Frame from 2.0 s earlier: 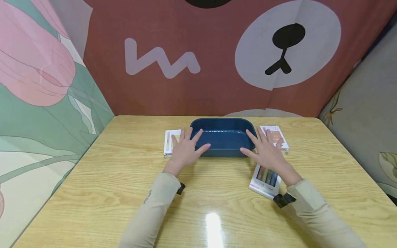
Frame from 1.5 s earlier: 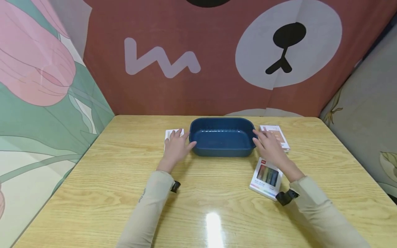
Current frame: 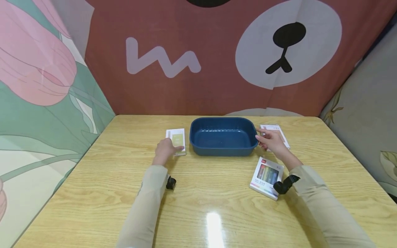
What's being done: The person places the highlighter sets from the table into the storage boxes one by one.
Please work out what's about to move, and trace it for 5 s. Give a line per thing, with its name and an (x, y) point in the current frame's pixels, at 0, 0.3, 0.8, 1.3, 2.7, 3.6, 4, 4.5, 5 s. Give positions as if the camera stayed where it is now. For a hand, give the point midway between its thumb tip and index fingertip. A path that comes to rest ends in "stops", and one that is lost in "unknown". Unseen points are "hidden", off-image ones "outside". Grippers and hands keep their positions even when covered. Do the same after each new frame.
white highlighter box with yellow-green label: (176, 141) (176, 141) (177, 140) (179, 139) (183, 140) (180, 130) (180, 126) (189, 125) (199, 128)
left hand: (180, 150) (180, 149) (179, 145) (178, 140) (177, 138) (173, 128) (173, 125) (184, 125) (194, 128)

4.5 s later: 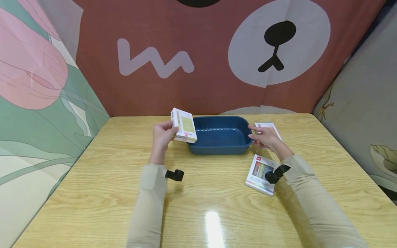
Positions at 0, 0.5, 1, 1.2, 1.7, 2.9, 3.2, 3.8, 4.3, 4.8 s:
white highlighter box with yellow-green label: (184, 125) (194, 128) (199, 130) (201, 130) (200, 131) (204, 136) stops
left hand: (178, 125) (189, 127) (197, 129) (197, 131) (199, 136) (189, 131) stops

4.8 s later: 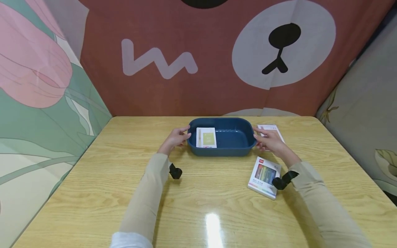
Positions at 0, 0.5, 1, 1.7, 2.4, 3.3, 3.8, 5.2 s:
white highlighter box with salmon-pink label: (271, 137) (271, 137) (271, 137) (270, 137) (272, 137) (269, 136) (273, 128) (241, 130)
right hand: (256, 132) (269, 134) (272, 137) (272, 140) (274, 139) (281, 136) (286, 129) (251, 128)

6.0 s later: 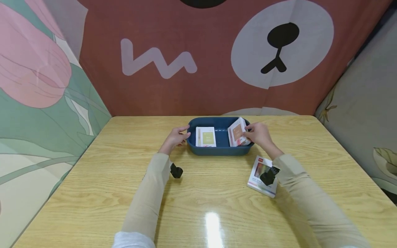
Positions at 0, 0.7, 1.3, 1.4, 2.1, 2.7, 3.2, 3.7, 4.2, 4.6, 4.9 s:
white highlighter box with salmon-pink label: (239, 132) (232, 136) stops
right hand: (246, 132) (246, 136) (242, 135) (243, 135) (254, 145) (261, 156) (264, 161) (268, 162) (269, 165) (269, 163) (268, 160)

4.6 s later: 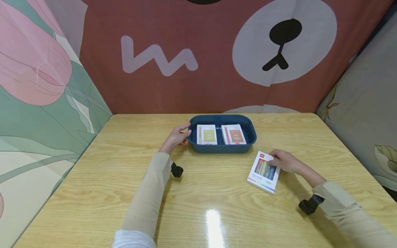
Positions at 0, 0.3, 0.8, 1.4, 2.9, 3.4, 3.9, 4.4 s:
white box of multicolored highlighters: (264, 172) (264, 170) (262, 168) (268, 163) (285, 149) (274, 136) (257, 128) (244, 127)
right hand: (270, 161) (269, 158) (271, 159) (278, 153) (294, 138) (283, 126) (268, 118) (253, 118)

